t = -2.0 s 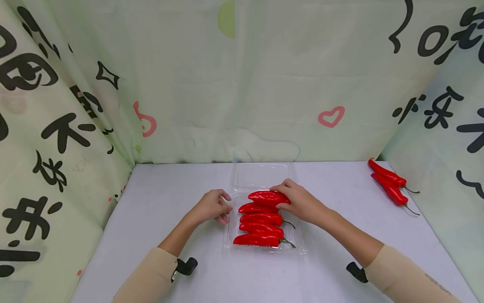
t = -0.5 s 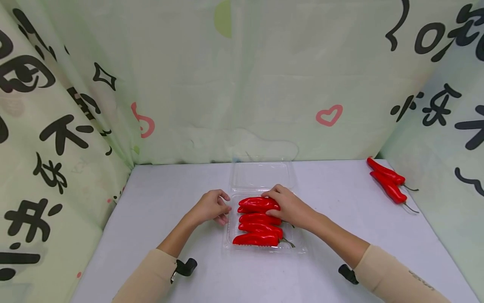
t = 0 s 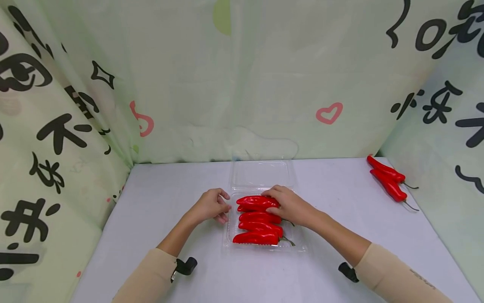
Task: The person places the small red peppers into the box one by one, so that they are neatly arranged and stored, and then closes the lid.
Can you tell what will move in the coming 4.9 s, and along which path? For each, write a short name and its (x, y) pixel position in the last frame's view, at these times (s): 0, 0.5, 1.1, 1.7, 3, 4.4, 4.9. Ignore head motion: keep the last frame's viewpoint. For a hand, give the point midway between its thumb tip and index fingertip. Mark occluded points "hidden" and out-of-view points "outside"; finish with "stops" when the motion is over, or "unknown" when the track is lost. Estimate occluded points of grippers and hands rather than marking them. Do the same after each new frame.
right hand: (274, 204) (273, 204) (281, 200) (308, 189) (390, 182) (396, 190) (397, 190)

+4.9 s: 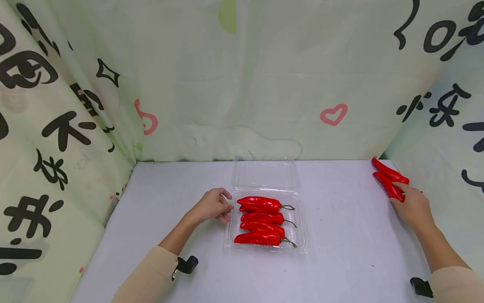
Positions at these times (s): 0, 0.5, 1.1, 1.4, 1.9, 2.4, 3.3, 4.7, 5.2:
small red pepper: (392, 188) (387, 189) (372, 186) (360, 184) (339, 182) (319, 186) (284, 196) (266, 213) (264, 216)
right hand: (401, 193) (400, 195) (384, 193) (372, 190) (353, 187) (334, 189) (301, 197) (284, 212) (283, 214)

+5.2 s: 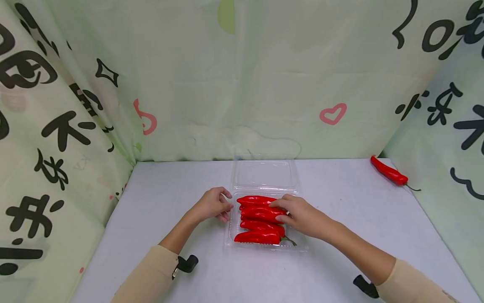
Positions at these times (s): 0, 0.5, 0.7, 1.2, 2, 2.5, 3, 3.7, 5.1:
right hand: (283, 213) (283, 215) (283, 218) (284, 221) (285, 221) (285, 221) (286, 220) (290, 215) (348, 181)

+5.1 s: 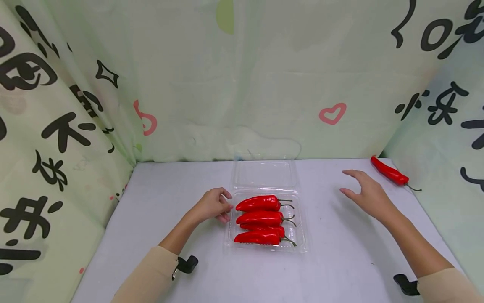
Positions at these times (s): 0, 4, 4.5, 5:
small red pepper: (389, 172) hidden (365, 180) (347, 180)

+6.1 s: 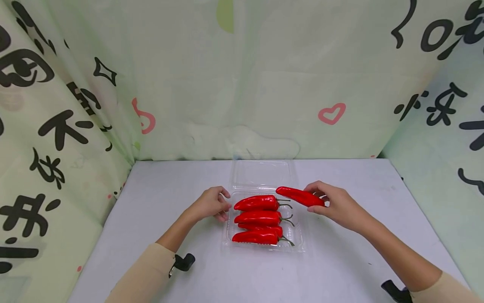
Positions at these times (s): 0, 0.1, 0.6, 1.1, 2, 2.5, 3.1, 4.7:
small red pepper: (301, 197) (296, 199) (277, 215) (266, 225) (261, 226) (260, 225) (257, 223) hidden
right hand: (315, 200) (310, 202) (291, 217) (282, 226) (275, 227) stops

